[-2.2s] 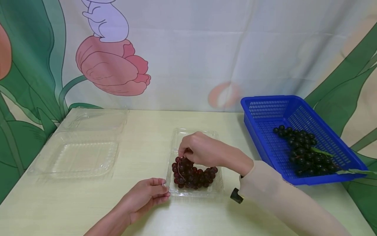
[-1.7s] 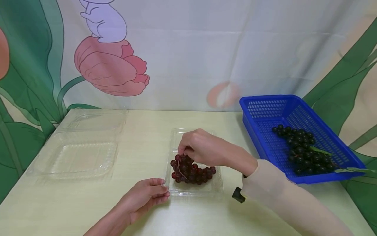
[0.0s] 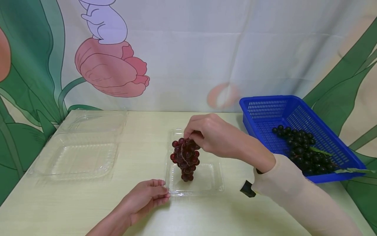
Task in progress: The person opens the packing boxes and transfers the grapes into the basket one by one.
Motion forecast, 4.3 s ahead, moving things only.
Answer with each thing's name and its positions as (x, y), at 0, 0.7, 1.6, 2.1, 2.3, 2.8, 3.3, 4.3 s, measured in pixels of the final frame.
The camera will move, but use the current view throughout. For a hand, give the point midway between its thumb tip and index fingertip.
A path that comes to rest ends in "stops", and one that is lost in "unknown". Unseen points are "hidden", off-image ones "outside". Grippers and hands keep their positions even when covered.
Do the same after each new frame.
bunch of red grapes: (186, 157) (193, 151) (211, 142) (221, 138) (226, 136) (243, 127) (262, 121) (299, 114)
right hand: (186, 136) (194, 130) (213, 121) (223, 116) (228, 114) (246, 104) (267, 96) (307, 85)

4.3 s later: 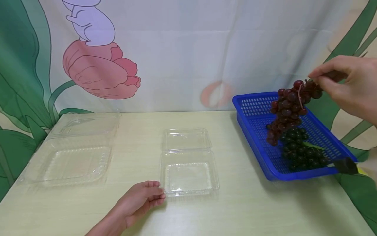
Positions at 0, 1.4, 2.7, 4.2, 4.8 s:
bunch of red grapes: (290, 109) (279, 117) (273, 114) (262, 100) (262, 106)
right hand: (296, 81) (279, 94) (271, 94) (260, 84) (259, 90)

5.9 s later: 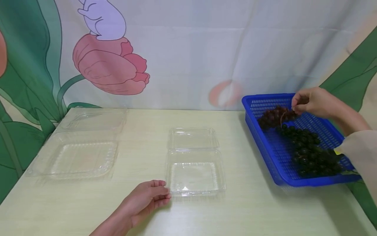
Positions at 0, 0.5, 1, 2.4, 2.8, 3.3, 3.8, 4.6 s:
bunch of red grapes: (276, 118) (281, 137) (280, 144) (280, 154) stops
right hand: (277, 108) (278, 120) (279, 133) (279, 161) (278, 165) stops

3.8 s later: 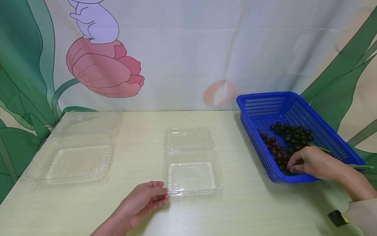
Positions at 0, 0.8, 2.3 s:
small clear plastic clamshell box: (191, 163) (191, 163) (177, 149)
left hand: (165, 181) (165, 180) (153, 163)
right hand: (274, 164) (272, 163) (260, 152)

